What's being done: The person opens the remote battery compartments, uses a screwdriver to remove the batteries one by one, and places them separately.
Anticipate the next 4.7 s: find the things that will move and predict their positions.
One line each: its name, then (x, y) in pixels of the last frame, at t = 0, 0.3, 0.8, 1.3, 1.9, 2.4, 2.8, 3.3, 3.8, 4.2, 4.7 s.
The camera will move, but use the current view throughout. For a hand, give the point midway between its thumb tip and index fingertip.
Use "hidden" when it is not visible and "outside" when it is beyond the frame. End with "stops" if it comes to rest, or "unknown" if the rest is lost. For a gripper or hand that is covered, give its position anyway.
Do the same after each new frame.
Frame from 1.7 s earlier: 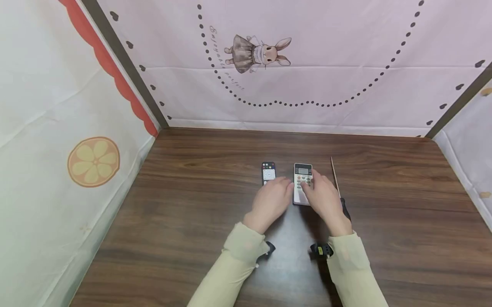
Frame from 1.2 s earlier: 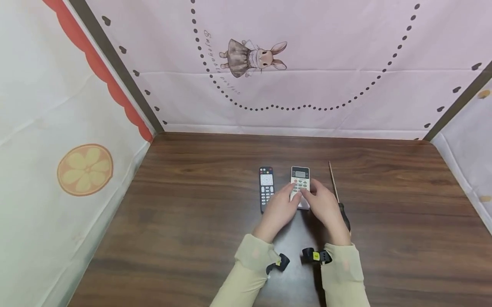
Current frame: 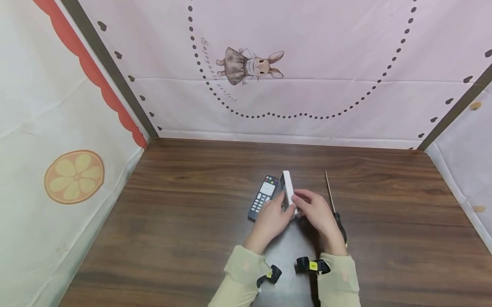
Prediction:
white remote control: (288, 191) (284, 192) (276, 188) (274, 188) (284, 190) (286, 191) (285, 190) (284, 191) (284, 190) (284, 189) (278, 189)
left hand: (280, 199) (277, 202) (267, 193) (265, 192) (272, 196) (274, 196) (273, 196) (273, 192) (267, 188) stops
right hand: (283, 193) (277, 197) (268, 199) (264, 202) (270, 198) (275, 201) (271, 201) (275, 203) stops

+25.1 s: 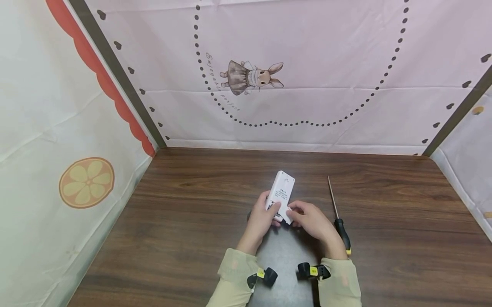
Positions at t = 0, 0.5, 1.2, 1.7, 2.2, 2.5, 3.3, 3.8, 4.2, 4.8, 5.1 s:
white battery cover: (285, 214) (285, 214) (286, 214) (286, 214) (286, 214) (286, 215) (286, 214) (286, 213) (288, 209) (297, 204) (301, 207)
right hand: (276, 211) (276, 211) (276, 212) (277, 211) (277, 211) (277, 211) (277, 211) (276, 209) (279, 205) (287, 201) (292, 203)

